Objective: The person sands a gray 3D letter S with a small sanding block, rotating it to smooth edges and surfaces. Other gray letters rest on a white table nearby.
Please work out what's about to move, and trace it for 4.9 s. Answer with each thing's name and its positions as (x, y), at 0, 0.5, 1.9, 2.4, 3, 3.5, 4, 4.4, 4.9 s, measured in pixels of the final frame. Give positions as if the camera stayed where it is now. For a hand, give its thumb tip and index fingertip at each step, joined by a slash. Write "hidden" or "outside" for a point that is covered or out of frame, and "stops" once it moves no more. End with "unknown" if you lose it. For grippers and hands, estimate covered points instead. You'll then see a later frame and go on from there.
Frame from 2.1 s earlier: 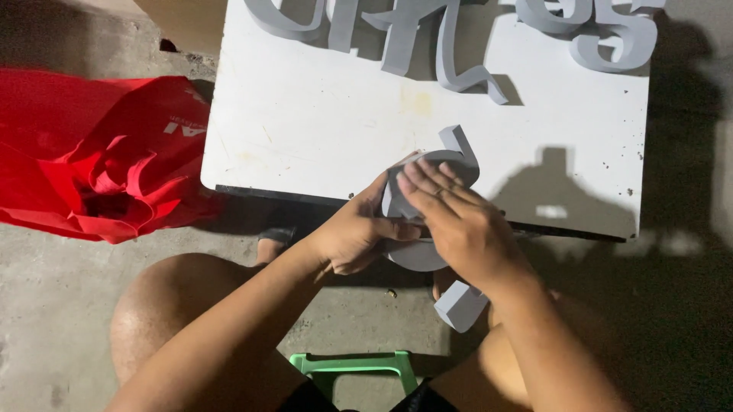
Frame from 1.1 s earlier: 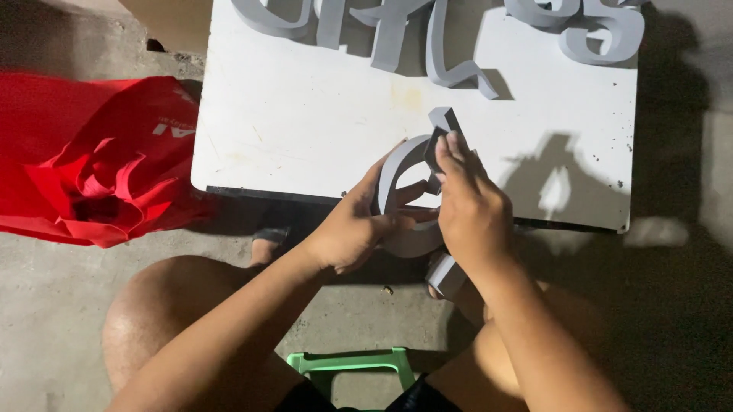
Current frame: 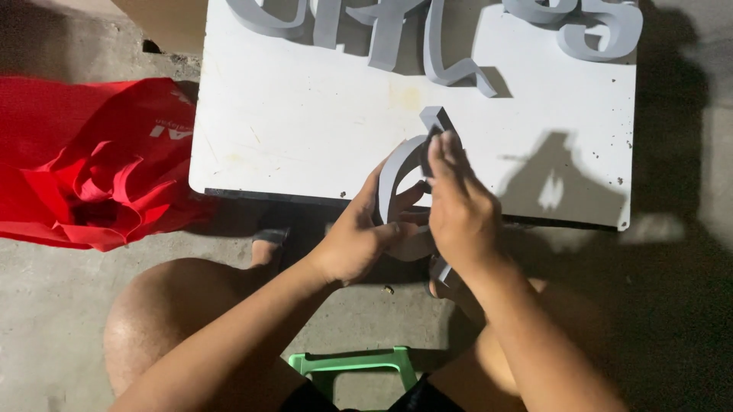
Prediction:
gray 3D letter S: (417, 241) (419, 244) (411, 239) (447, 264) (443, 279) (432, 249) (417, 223) (404, 216) (402, 218)
small gray sanding pad: (433, 150) (444, 138) (396, 189) (523, 147) (478, 169) (462, 174) (497, 145) (486, 155) (471, 161)
left hand: (415, 230)/(398, 154) (420, 230)/(403, 149) (413, 236)/(399, 157) (384, 246)/(413, 154) (385, 256)/(425, 177) (401, 199)/(389, 131) (404, 195)/(386, 168) (402, 169)/(362, 148) (405, 170)/(353, 143)
right hand: (438, 175)/(433, 142) (453, 162)/(448, 135) (404, 202)/(387, 181) (549, 154)/(537, 131) (492, 176)/(504, 215) (519, 168)/(493, 185) (495, 174)/(494, 160) (464, 190)/(473, 172) (429, 186)/(478, 153)

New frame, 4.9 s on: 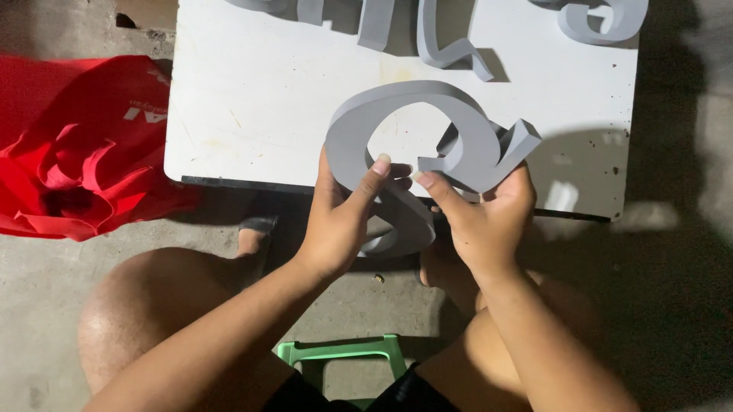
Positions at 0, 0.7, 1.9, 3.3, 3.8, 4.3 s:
gray 3D letter S: (396, 203) (359, 210) (355, 217) (359, 202) (389, 127) (348, 153)
small gray sanding pad: (470, 143) (511, 173) (485, 167) (501, 173) (554, 187) (510, 187)
left hand: (400, 151)/(346, 122) (346, 169)/(334, 150) (338, 177)/(325, 149) (376, 161)/(316, 132) (405, 240)/(398, 216) (445, 262)/(423, 283)
right hand: (425, 169)/(476, 135) (492, 175)/(512, 170) (464, 162)/(512, 106) (478, 156)/(481, 177) (541, 174)/(543, 181) (513, 170)/(502, 223)

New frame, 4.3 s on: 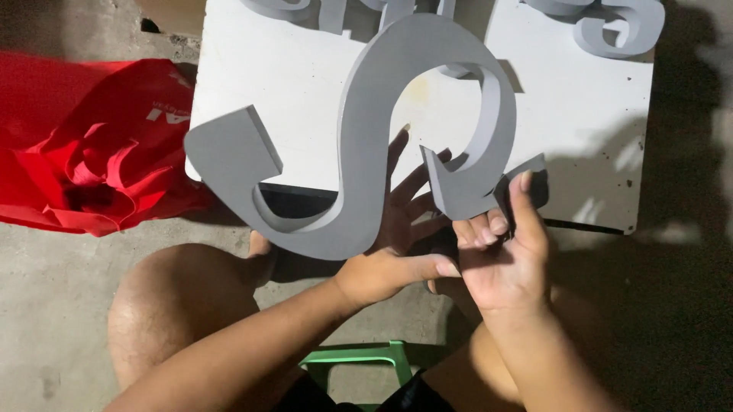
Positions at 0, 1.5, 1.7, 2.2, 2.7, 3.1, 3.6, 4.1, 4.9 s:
gray 3D letter S: (363, 154) (312, 164) (312, 161) (313, 165) (319, 162) (315, 165) (320, 156) (319, 160) (310, 164)
small gray sanding pad: (521, 192) (453, 209) (458, 205) (480, 189) (448, 213) (467, 197) (572, 163) (464, 197) (467, 186)
left hand: (455, 264)/(432, 283) (408, 172)/(411, 140) (410, 172)/(415, 138) (411, 170)/(414, 140) (412, 172)/(416, 143) (408, 168)/(411, 136) (416, 171)/(420, 144) (415, 173)/(416, 146) (409, 167)/(406, 142)
right hand: (524, 175)/(512, 227) (429, 204)/(473, 163) (436, 196)/(493, 146) (467, 176)/(529, 133) (425, 208)/(472, 161) (454, 184)/(510, 136) (571, 146)/(617, 118) (442, 188)/(494, 146) (454, 176)/(515, 131)

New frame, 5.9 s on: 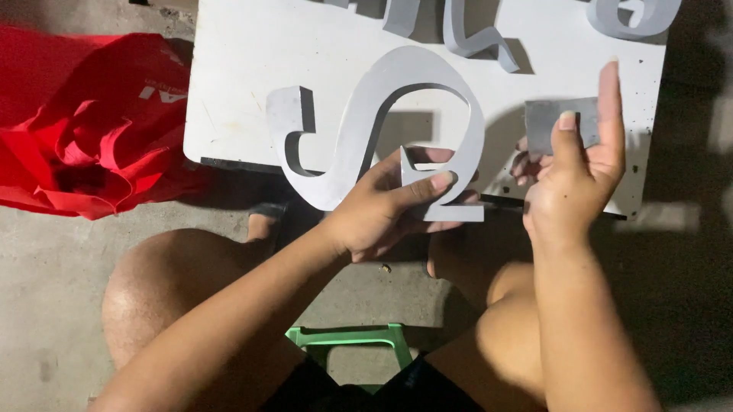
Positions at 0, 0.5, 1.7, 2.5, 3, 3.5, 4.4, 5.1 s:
gray 3D letter S: (354, 137) (396, 123) (428, 93) (437, 109) (442, 105) (457, 103) (448, 100) (459, 109)
small gray sanding pad: (561, 125) (461, 152) (557, 168) (447, 191) (472, 176) (486, 174) (484, 166) (582, 143)
left hand: (444, 179)/(450, 161) (463, 229)/(452, 191) (436, 211)/(441, 155) (445, 226)/(440, 194) (447, 226)/(443, 177) (453, 225)/(452, 173) (445, 219)/(442, 166) (455, 230)/(463, 172)
right hand: (563, 111)/(613, 74) (472, 138)/(468, 134) (544, 166)/(585, 147) (425, 178)/(463, 197) (444, 174)/(479, 192) (463, 160)/(487, 178) (462, 156)/(466, 158) (570, 126)/(598, 102)

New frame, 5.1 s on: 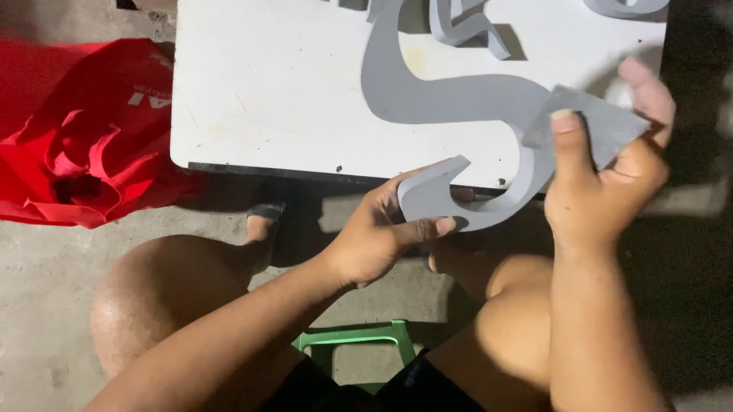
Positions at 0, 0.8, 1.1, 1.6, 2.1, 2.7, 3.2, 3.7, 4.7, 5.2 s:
gray 3D letter S: (452, 100) (443, 135) (449, 139) (450, 150) (442, 154) (414, 253) (466, 121) (441, 147) (440, 264) (452, 267)
small gray sanding pad: (584, 129) (527, 166) (538, 176) (546, 169) (549, 165) (478, 214) (583, 144) (641, 107) (500, 161) (505, 162)
left hand: (453, 226)/(460, 164) (436, 188)/(440, 206) (434, 185)/(408, 216) (414, 151)/(412, 128) (402, 159)/(395, 102) (403, 234)/(433, 169) (399, 175)/(425, 135) (391, 183)/(409, 130) (386, 239)/(436, 208) (375, 170)/(436, 195)
right hand: (570, 112)/(600, 85) (510, 162)/(504, 129) (517, 176)/(513, 128) (533, 173)/(516, 147) (559, 170)/(550, 128) (469, 226)/(467, 219) (577, 157)/(568, 136) (643, 122)/(632, 91) (502, 166)/(510, 209) (512, 167)/(525, 205)

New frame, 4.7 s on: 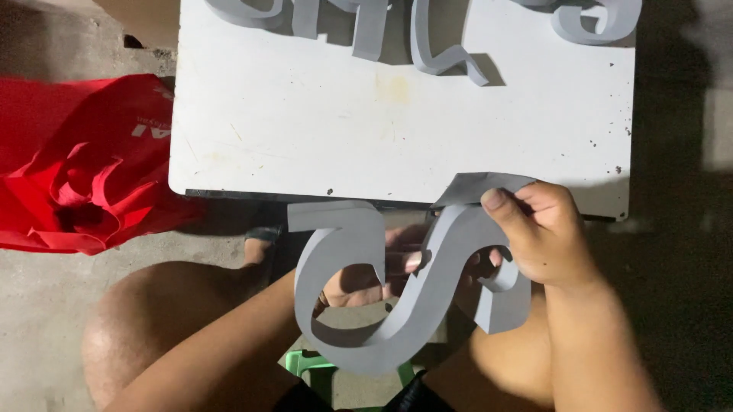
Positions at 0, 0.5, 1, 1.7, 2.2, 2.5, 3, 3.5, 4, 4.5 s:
gray 3D letter S: (431, 286) (443, 288) (451, 269) (401, 251) (387, 239) (380, 235) (373, 232) (380, 222) (375, 225) (366, 219)
small gray sanding pad: (481, 188) (487, 188) (481, 193) (501, 182) (412, 198) (406, 190) (381, 196) (412, 179) (394, 188) (383, 217)
left hand: (379, 263)/(426, 233) (367, 198)/(425, 220) (449, 322)/(450, 265) (433, 261)/(411, 242) (418, 265)/(387, 224) (404, 254)/(384, 225) (392, 248)/(378, 212) (385, 250)/(372, 195) (383, 252)/(380, 206) (383, 246)/(372, 184)
right hand: (483, 192)/(494, 231) (494, 192)/(509, 227) (490, 199)/(512, 235) (506, 178)/(505, 153) (427, 210)/(408, 189) (432, 202)/(407, 186) (406, 226)/(381, 200) (428, 194)/(413, 170) (417, 200)/(397, 180) (409, 223)/(389, 211)

